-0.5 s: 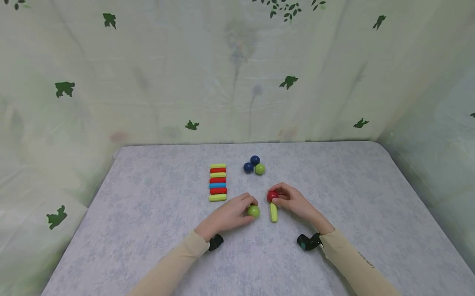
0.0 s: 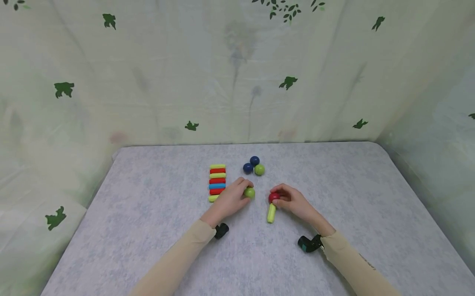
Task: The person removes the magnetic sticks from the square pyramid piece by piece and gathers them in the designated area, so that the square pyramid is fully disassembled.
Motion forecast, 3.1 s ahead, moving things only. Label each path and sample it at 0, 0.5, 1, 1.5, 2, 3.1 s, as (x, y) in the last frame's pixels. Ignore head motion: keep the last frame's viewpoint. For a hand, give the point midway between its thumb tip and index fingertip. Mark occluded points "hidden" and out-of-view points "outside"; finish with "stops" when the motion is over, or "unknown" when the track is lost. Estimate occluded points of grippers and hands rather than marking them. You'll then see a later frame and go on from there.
green magnetic ball: (249, 193) (252, 178) stops
left hand: (245, 193) (246, 178) (244, 178) (256, 201) (260, 210) unknown

